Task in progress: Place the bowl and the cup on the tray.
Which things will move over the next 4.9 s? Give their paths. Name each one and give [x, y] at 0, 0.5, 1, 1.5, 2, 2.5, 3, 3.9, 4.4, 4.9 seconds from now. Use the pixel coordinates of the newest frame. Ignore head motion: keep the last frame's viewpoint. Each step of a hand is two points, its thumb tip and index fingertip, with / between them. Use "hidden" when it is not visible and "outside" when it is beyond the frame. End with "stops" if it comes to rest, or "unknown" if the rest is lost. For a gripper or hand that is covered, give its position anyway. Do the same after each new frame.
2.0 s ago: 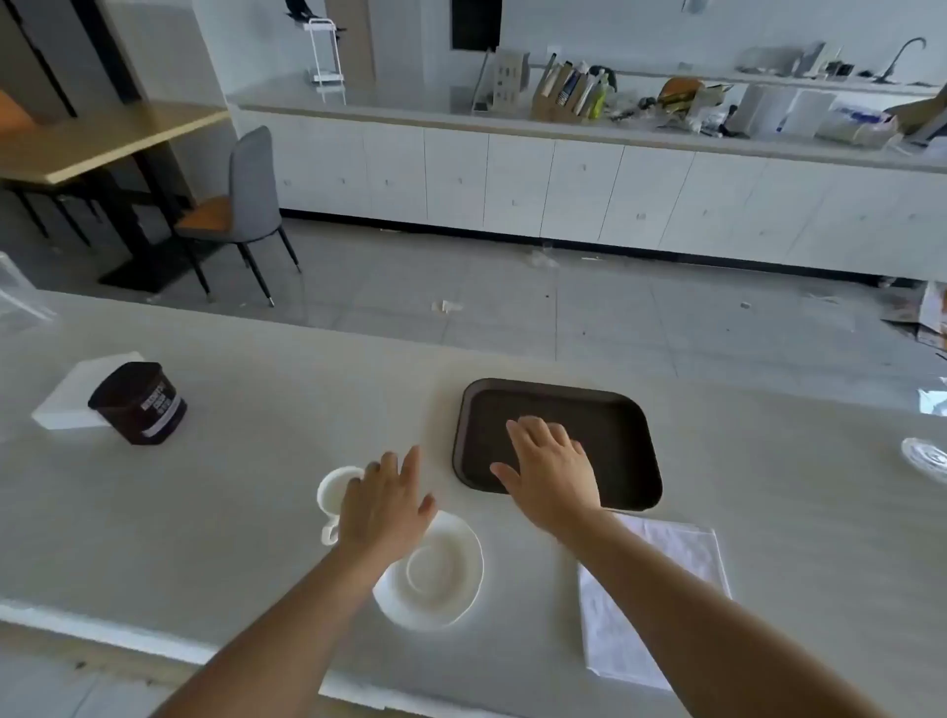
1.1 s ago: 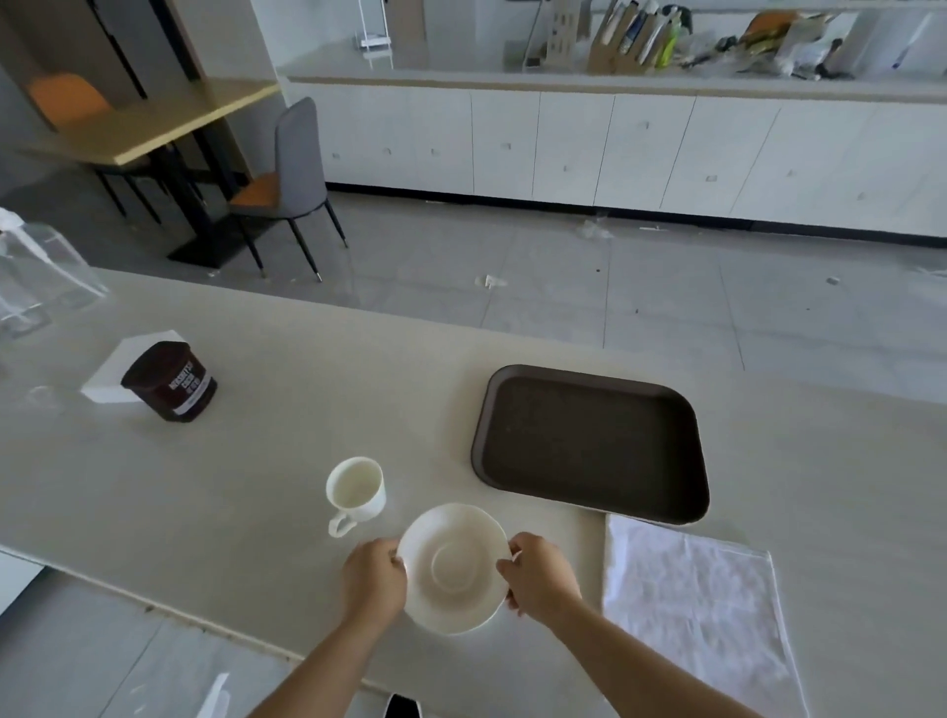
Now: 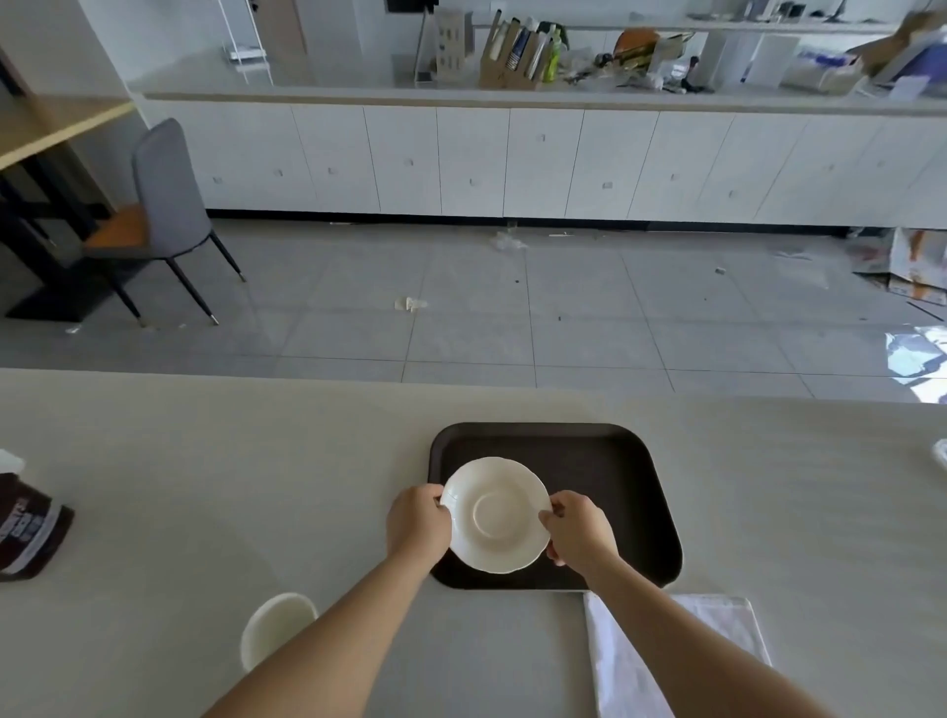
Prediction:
shallow white bowl: [496, 515] [494, 495] stops
white cup with handle: [278, 632] [278, 632] [278, 632] [278, 632] [278, 632] [278, 632] [286, 634] [421, 564] [566, 530] [572, 525]
left hand: [425, 521]/[431, 517] [436, 503]/[446, 502] [433, 504]/[437, 479] [377, 517]/[374, 478] [202, 638]/[199, 612] [249, 665]/[211, 624] [252, 667]/[209, 626] [343, 621]/[319, 578] [358, 603]/[330, 575] [358, 603]/[328, 575]
right hand: [549, 511]/[541, 517] [538, 484]/[532, 476] [535, 480]/[541, 470] [497, 492]/[499, 477] [365, 598]/[369, 575] [260, 703]/[307, 702] [240, 691]/outside [440, 608]/[448, 631] [575, 564]/[579, 590] [577, 551]/[577, 577]

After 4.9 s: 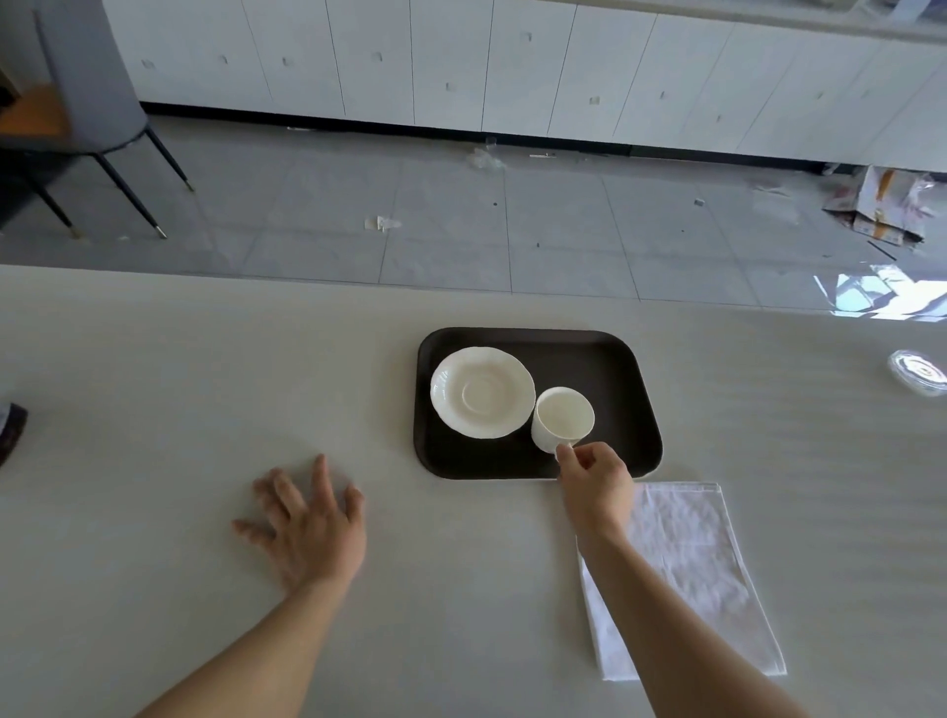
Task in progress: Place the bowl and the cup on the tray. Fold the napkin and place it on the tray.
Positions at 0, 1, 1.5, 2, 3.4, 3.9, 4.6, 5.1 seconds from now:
white cloth napkin: [675, 574] [675, 574] [675, 574] [675, 574] [635, 563] [628, 563] [639, 558] [650, 561]
left hand: [349, 497]/[316, 472] [355, 504]/[321, 475] [517, 572]/[514, 534] [627, 712]/[621, 646] [565, 535]/[564, 550] [614, 603]/[593, 543] [597, 566]/[570, 548] [613, 552]/[608, 545]
right hand: [568, 442]/[568, 465] [562, 451]/[576, 456] [638, 502]/[638, 496] [724, 585]/[735, 556] [703, 528]/[710, 533] [663, 565]/[670, 515] [643, 560]/[640, 521] [701, 569]/[691, 543]

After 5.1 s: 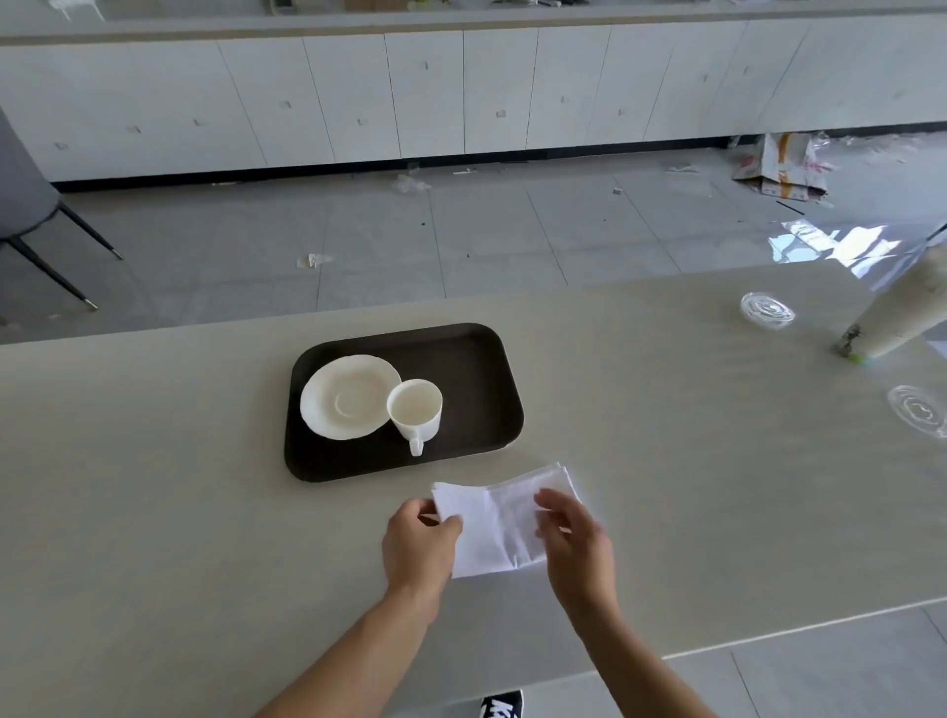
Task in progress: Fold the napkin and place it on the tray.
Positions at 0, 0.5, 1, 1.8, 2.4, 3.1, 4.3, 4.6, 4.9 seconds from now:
white cloth napkin: [503, 523] [561, 510] [517, 507] [506, 519] [500, 521] [504, 506] [477, 345] [460, 353] [461, 364]
left hand: [457, 519]/[450, 513] [536, 503]/[536, 509] [551, 568]/[556, 555] [523, 559]/[514, 498] [480, 539]/[456, 505] [474, 530]/[484, 477] [435, 347]/[451, 321] [424, 349]/[440, 333] [433, 366]/[441, 353]
right hand: [544, 521]/[535, 498] [599, 516]/[597, 529] [562, 520]/[562, 500] [538, 530]/[549, 530] [538, 533]/[550, 537] [531, 531]/[540, 534] [502, 372]/[504, 382] [484, 375]/[483, 382] [488, 389]/[486, 395]

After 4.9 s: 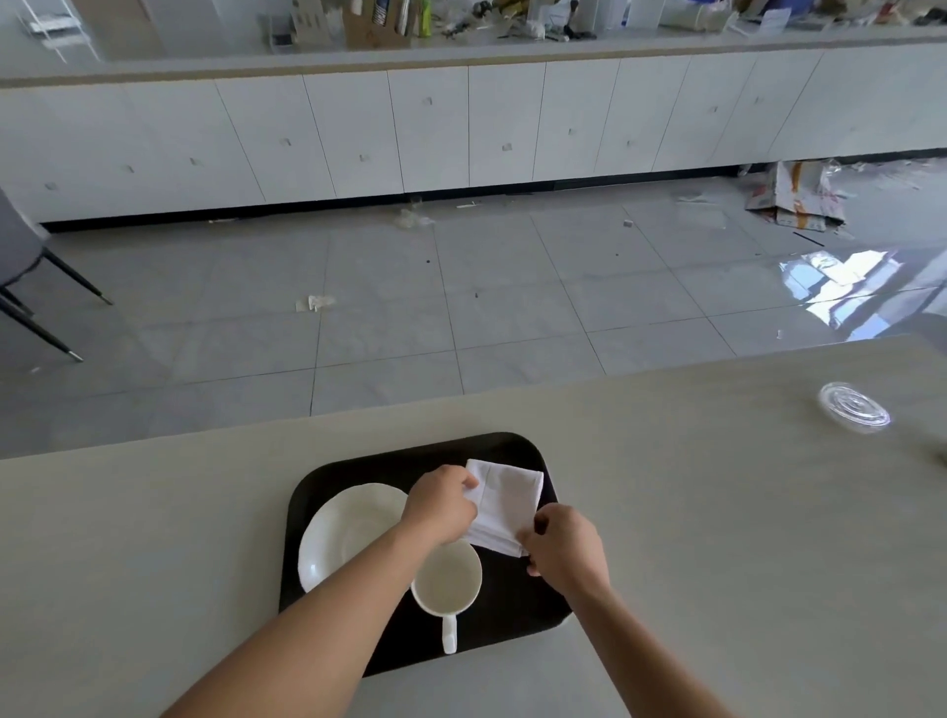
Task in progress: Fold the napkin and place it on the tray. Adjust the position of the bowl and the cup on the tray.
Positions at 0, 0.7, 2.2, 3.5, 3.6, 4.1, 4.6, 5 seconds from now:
white cloth napkin: [502, 506] [499, 506] [494, 483] stops
left hand: [464, 502]/[472, 477] [442, 500]/[456, 507] [467, 515]/[461, 474] [309, 604]/[305, 581] [313, 606]/[306, 580] [311, 607]/[316, 586] [309, 580]/[320, 558] [283, 563]/[281, 568]
right hand: [535, 535]/[533, 545] [510, 544]/[543, 534] [523, 514]/[530, 487] [444, 558]/[462, 510] [415, 590]/[449, 507] [389, 616]/[435, 515] [427, 516]/[434, 525] [417, 520]/[426, 523]

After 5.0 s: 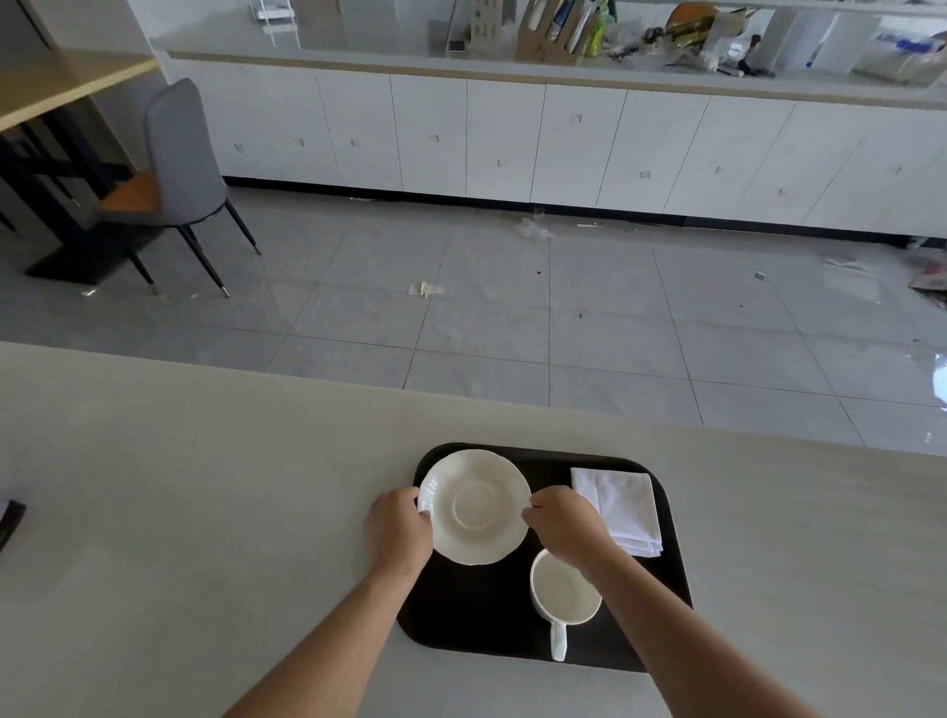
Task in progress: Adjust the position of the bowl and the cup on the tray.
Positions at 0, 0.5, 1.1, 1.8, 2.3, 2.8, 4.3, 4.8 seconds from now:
white cup with handle: [565, 588] [565, 588] [565, 588] [565, 588] [565, 588] [563, 587] [550, 493] [552, 494]
left hand: [411, 521]/[414, 524] [400, 506]/[398, 497] [398, 509]/[399, 502] [404, 504]/[404, 487] [381, 554]/[380, 534] stops
right hand: [538, 520]/[550, 525] [530, 520]/[538, 530] [534, 517]/[532, 527] [553, 505]/[551, 511] [613, 604]/[616, 626] [548, 621]/[566, 661] [547, 515]/[554, 551] [544, 519]/[552, 552]

